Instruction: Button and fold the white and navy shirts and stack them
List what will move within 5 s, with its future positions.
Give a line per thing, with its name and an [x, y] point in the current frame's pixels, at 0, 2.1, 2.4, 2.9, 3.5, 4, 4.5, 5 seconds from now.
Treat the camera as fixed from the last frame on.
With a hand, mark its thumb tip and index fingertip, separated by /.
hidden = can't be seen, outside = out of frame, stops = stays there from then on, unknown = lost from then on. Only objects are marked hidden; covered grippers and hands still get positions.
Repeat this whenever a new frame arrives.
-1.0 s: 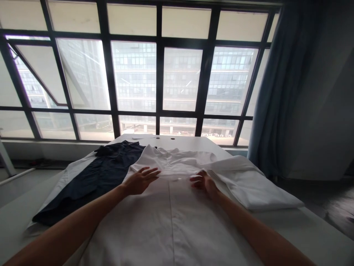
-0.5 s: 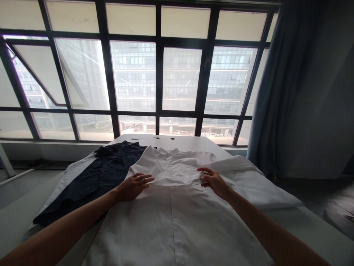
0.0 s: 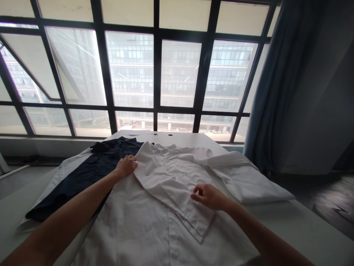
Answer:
white long-sleeved shirt: [165, 191] [171, 179] [170, 185] [168, 189] [169, 189] [170, 190] [170, 187] [173, 189]
left hand: [136, 163]/[136, 161] [147, 146]/[148, 146] [146, 145]/[147, 142] [146, 152]/[141, 154] [146, 151]/[141, 153] [149, 151]/[144, 149] [150, 161]/[147, 156] [160, 169]/[159, 163]
right hand: [191, 195]/[195, 197] [203, 213]/[194, 201] [200, 208]/[194, 197] [201, 214]/[194, 203] [197, 210]/[192, 204] [194, 205]/[188, 198] [178, 232]/[165, 212] [179, 243]/[166, 211]

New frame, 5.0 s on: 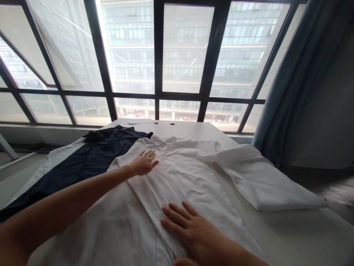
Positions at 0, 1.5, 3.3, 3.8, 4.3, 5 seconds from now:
white long-sleeved shirt: [170, 188] [170, 186] [157, 198] [153, 194] [152, 197] [153, 206]
left hand: [157, 163]/[157, 155] [146, 147]/[144, 141] [127, 159]/[137, 164] [119, 203]/[130, 180] [115, 226]/[128, 199] [87, 253]/[111, 226]
right hand: outside/[159, 221] [171, 263]/[158, 224] [175, 203]/[165, 190] [182, 185]/[180, 187] [190, 192]/[180, 189] [192, 190]/[184, 188]

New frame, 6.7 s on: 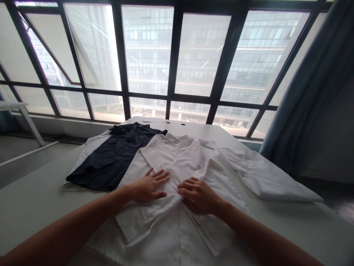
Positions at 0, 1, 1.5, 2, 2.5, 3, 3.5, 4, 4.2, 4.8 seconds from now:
white long-sleeved shirt: [176, 186] [175, 187] [177, 180] [181, 176] [180, 177] [181, 177] [180, 176] [183, 180] [180, 185] [177, 184]
left hand: [167, 196]/[172, 179] [166, 195]/[171, 179] [176, 166]/[172, 169] [201, 136]/[198, 136] [198, 142]/[197, 141] [204, 149]/[204, 146] [205, 152]/[201, 147] [185, 188]/[190, 175] [166, 185]/[170, 172] [151, 166]/[148, 156]
right hand: [182, 198]/[176, 197] [179, 188]/[174, 186] [212, 171]/[208, 170] [214, 167]/[211, 169] [223, 168]/[218, 167] [210, 171]/[206, 166] [208, 172]/[209, 165] [209, 169]/[209, 166] [208, 171]/[209, 165] [209, 170]/[205, 164]

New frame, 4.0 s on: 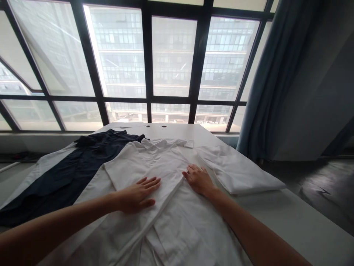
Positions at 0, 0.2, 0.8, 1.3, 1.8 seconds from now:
white long-sleeved shirt: [156, 191] [153, 197] [151, 196] [143, 197] [144, 195]
left hand: [155, 201]/[163, 184] [132, 202]/[141, 185] [119, 181]/[117, 169] [137, 257]/[155, 215] [134, 259]/[154, 216]
right hand: [183, 173]/[185, 169] [184, 176]/[185, 169] [183, 175]/[181, 168] [169, 190]/[164, 180] [169, 165]/[170, 158]

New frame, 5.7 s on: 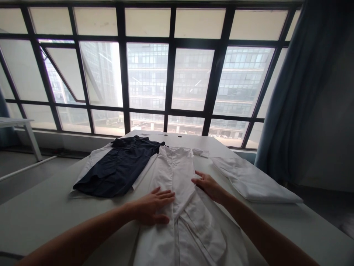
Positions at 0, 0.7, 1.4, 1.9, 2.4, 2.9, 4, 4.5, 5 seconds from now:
white long-sleeved shirt: [176, 197] [175, 195] [178, 196] [178, 193] [177, 195] [176, 193] [175, 183] [174, 184] [172, 185]
left hand: [169, 225]/[178, 200] [169, 218]/[177, 214] [180, 227]/[182, 216] [163, 264]/[184, 211] [161, 222]/[170, 192] [170, 197]/[174, 183] [181, 150]/[178, 152] unknown
right hand: [188, 179]/[186, 174] [184, 240]/[172, 209] [199, 254]/[184, 230] [197, 240]/[195, 241] [182, 229]/[183, 218] [168, 232]/[164, 210] [169, 223]/[160, 210] unknown

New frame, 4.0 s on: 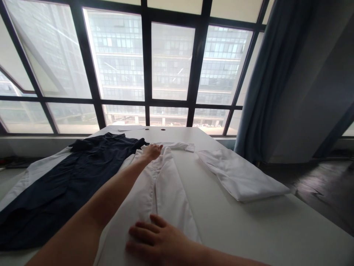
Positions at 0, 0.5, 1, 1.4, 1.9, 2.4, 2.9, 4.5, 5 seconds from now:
white long-sleeved shirt: [154, 194] [153, 193] [153, 192] [155, 194] [155, 194] [155, 199] [155, 203] [159, 191] [160, 193]

